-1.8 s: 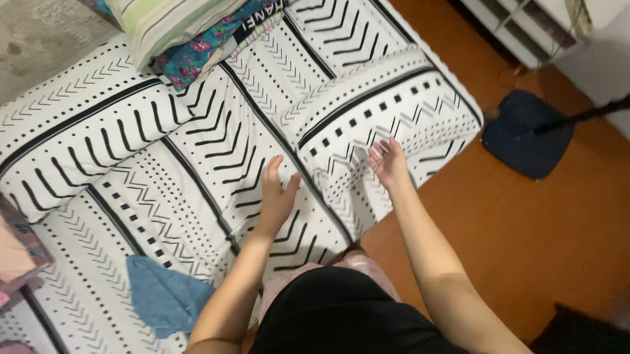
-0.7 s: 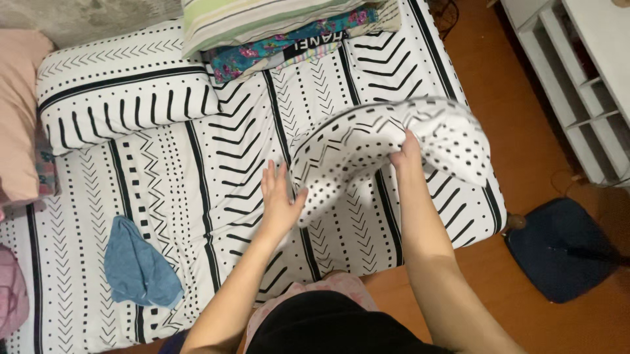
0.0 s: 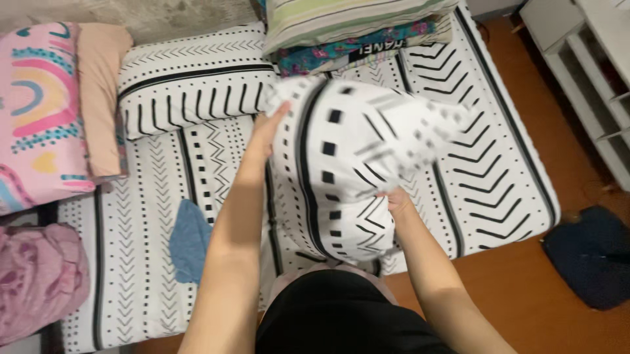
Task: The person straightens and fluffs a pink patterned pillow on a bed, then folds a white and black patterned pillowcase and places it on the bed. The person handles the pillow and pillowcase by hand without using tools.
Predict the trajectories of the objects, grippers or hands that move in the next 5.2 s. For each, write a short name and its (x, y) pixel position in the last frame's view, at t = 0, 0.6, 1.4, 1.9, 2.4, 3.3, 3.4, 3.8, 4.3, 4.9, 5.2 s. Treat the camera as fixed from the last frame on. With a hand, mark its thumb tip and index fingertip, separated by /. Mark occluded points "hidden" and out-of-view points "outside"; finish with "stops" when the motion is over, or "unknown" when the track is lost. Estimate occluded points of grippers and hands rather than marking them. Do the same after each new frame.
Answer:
white pillow with black squares and zigzags: (349, 162) (268, 176) (276, 172) (268, 160) (244, 161) (255, 175) (259, 173) (250, 171) (250, 161) (234, 176) (233, 171)
left hand: (290, 104)/(284, 101) (226, 135)/(237, 127) (236, 139)/(232, 127) (181, 139)/(160, 128) (253, 178)/(243, 160) (197, 108)/(202, 97) (146, 93)/(131, 81) (212, 122)/(203, 104) (198, 119)/(196, 109) (202, 136)/(208, 118) (225, 148)/(230, 132)
right hand: (383, 187)/(369, 169) (338, 187)/(384, 159) (293, 152)/(286, 152) (283, 137)/(270, 147) (278, 137)/(264, 141) (295, 155)/(285, 153) (303, 155)/(291, 149) (283, 147)/(266, 143) (272, 143)/(258, 146) (256, 149)/(243, 152) (252, 144)/(244, 153)

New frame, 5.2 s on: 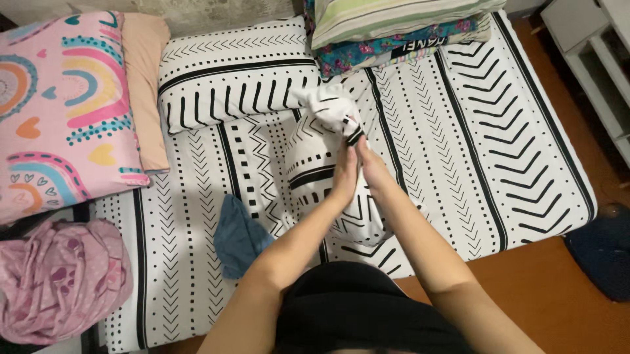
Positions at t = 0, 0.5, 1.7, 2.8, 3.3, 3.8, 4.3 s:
white pillow with black squares and zigzags: (337, 167) (342, 169) (320, 154) (342, 207) (346, 186) (323, 160) (339, 176)
left hand: (345, 143)/(337, 128) (360, 157)/(345, 139) (339, 145)/(341, 139) (318, 199)/(319, 168) (377, 159)/(362, 151) (344, 151)/(328, 130) (337, 138)/(326, 122)
right hand: (361, 140)/(342, 149) (380, 140)/(354, 144) (488, 115)/(498, 85) (399, 192)/(386, 185) (385, 176)/(395, 146) (378, 147)/(360, 149) (387, 157)/(361, 163)

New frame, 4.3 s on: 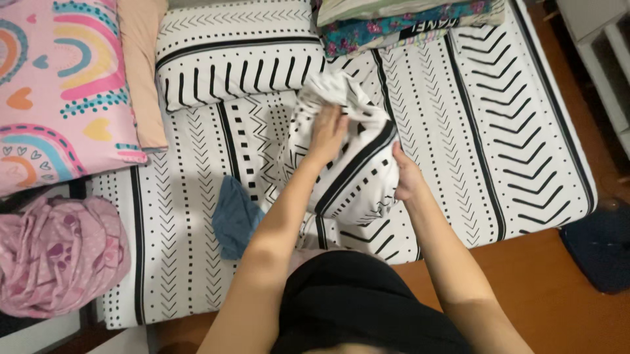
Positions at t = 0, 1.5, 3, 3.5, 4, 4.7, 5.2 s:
white pillow with black squares and zigzags: (345, 157) (362, 145) (359, 147) (372, 140) (414, 123) (365, 165) (384, 158)
left hand: (345, 117)/(335, 99) (328, 117)/(296, 90) (308, 126)/(289, 116) (302, 134)/(301, 127) (352, 84)/(351, 85) (359, 124)/(357, 90) (293, 67)/(295, 69)
right hand: (397, 141)/(369, 145) (435, 121)/(423, 105) (409, 127)/(403, 127) (462, 104)/(429, 92) (584, 99)/(612, 88) (397, 116)/(393, 108) (473, 126)/(461, 122)

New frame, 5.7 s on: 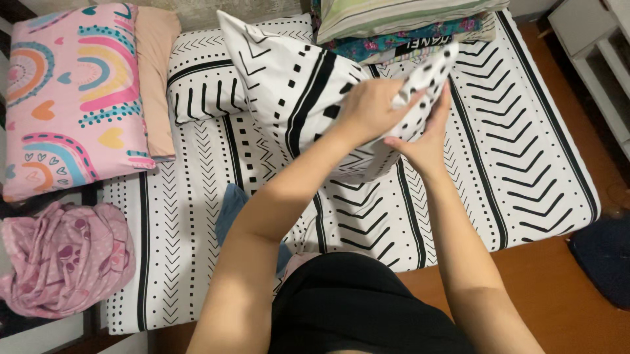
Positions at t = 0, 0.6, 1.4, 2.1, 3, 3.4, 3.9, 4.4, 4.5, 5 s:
white pillow with black squares and zigzags: (330, 108) (338, 163) (338, 179) (328, 192) (333, 126) (321, 164) (325, 185) (324, 170) (324, 177) (324, 177)
left hand: (420, 96)/(405, 98) (312, 166)/(303, 121) (330, 198)/(329, 153) (320, 215)/(323, 179) (304, 82)/(292, 59) (293, 149)/(276, 132) (319, 195)/(308, 180) (324, 158)/(314, 146) (321, 160)/(310, 148) (306, 164)/(290, 155)
right hand: (386, 139)/(440, 86) (389, 167)/(395, 157) (355, 193)/(350, 153) (349, 205)/(337, 179) (412, 131)/(418, 123) (399, 163)/(427, 149) (338, 196)/(342, 180) (338, 161)/(345, 146) (339, 162)/(347, 148) (354, 166)/(363, 154)

